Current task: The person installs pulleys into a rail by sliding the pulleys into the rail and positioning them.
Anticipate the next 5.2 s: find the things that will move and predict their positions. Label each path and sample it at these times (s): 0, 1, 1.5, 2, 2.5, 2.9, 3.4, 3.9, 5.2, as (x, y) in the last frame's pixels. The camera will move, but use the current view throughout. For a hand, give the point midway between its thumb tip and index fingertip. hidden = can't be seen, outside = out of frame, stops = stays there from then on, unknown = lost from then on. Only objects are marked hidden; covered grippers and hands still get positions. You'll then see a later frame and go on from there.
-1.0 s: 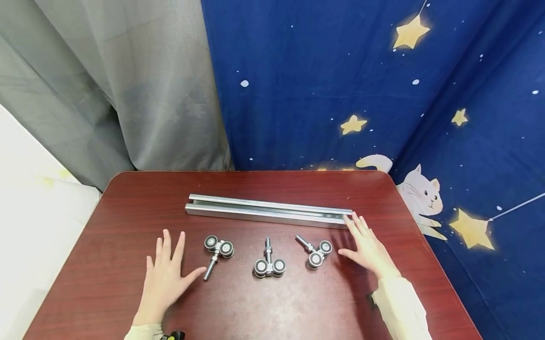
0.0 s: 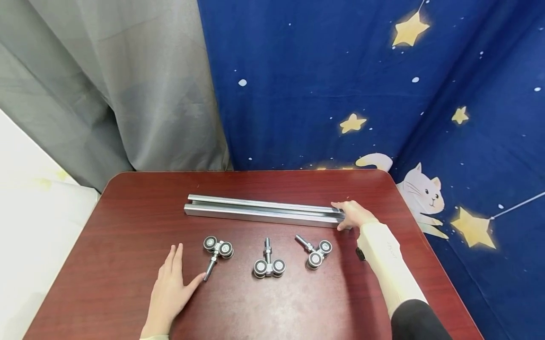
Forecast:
left hand: (187, 260) (201, 266) (205, 267) (206, 271) (205, 272) (204, 272) (201, 279) (198, 273) (214, 237)

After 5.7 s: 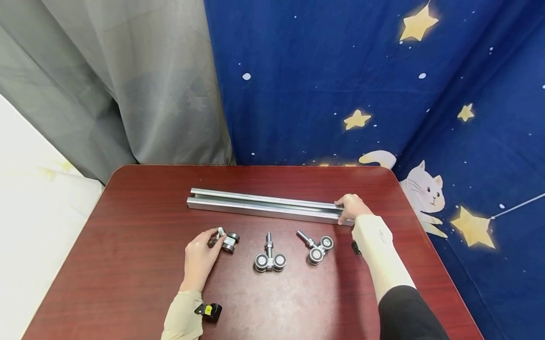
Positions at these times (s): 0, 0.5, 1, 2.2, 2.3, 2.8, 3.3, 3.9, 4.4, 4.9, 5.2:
metal four-wheel pulley with threaded bolt: (224, 240) (225, 240) (225, 240) (206, 236) (203, 234) (190, 228) (185, 221) (175, 216) (171, 210) (170, 204) (173, 199)
left hand: (216, 234) (217, 234) (218, 232) (196, 227) (193, 225) (178, 218) (172, 212) (163, 205) (160, 199) (158, 193) (160, 188)

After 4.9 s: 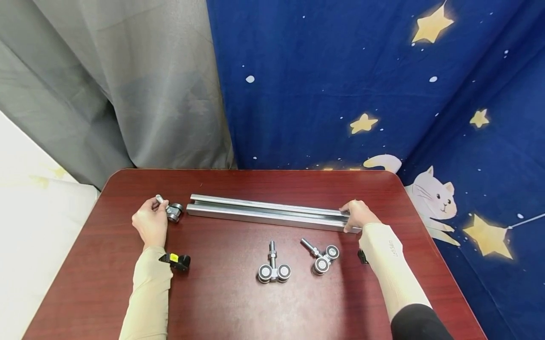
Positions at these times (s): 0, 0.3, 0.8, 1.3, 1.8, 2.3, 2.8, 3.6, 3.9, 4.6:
metal four-wheel pulley with threaded bolt: (169, 211) (172, 206) (175, 203) (180, 200) (184, 199) (190, 199) (194, 200) (205, 200) stops
left hand: (156, 199) (159, 195) (162, 190) (169, 188) (174, 189) (181, 190) (186, 192) (197, 194) stops

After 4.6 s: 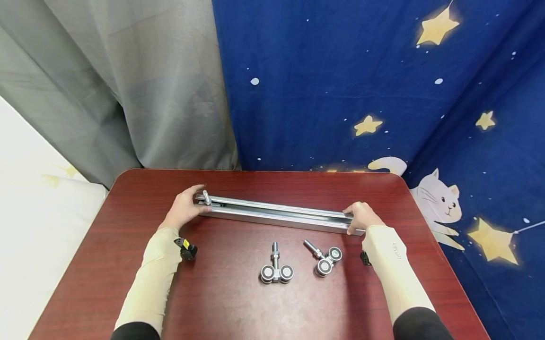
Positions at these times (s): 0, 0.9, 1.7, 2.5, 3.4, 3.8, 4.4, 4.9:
left hand: (202, 198) (202, 209) (202, 207) (203, 207) (204, 204) stops
right hand: (341, 224) (341, 224) (311, 218) (216, 196) (199, 194) (201, 194) (204, 194) (210, 194)

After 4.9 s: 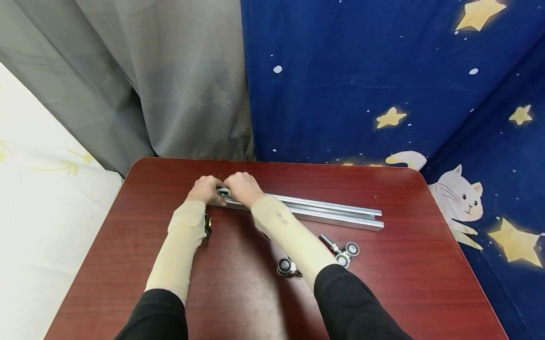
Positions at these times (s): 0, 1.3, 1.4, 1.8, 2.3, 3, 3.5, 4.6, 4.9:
metal four-wheel pulley with threaded bolt: (226, 192) (248, 196) (250, 196) (257, 197) (265, 198) (279, 200) (292, 202) (316, 206) (324, 207)
right hand: (225, 188) (246, 190) (247, 190) (254, 192) (263, 193) (280, 196) (292, 197) (317, 200) (325, 201)

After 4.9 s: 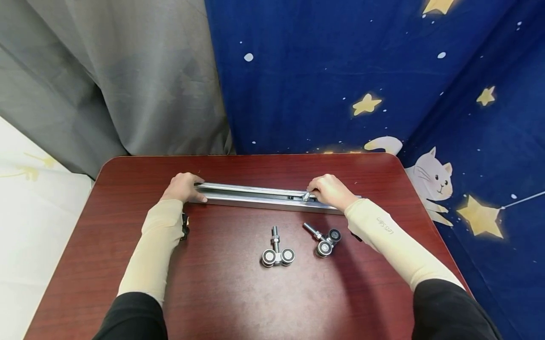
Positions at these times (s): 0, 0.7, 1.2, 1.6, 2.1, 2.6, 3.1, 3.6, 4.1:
metal four-wheel pulley with threaded bolt: (305, 197) (326, 200) (341, 201) (347, 202) stops
right hand: (305, 192) (327, 193) (344, 194) (351, 194) (355, 194) (353, 195) (353, 198) (349, 204) (350, 205)

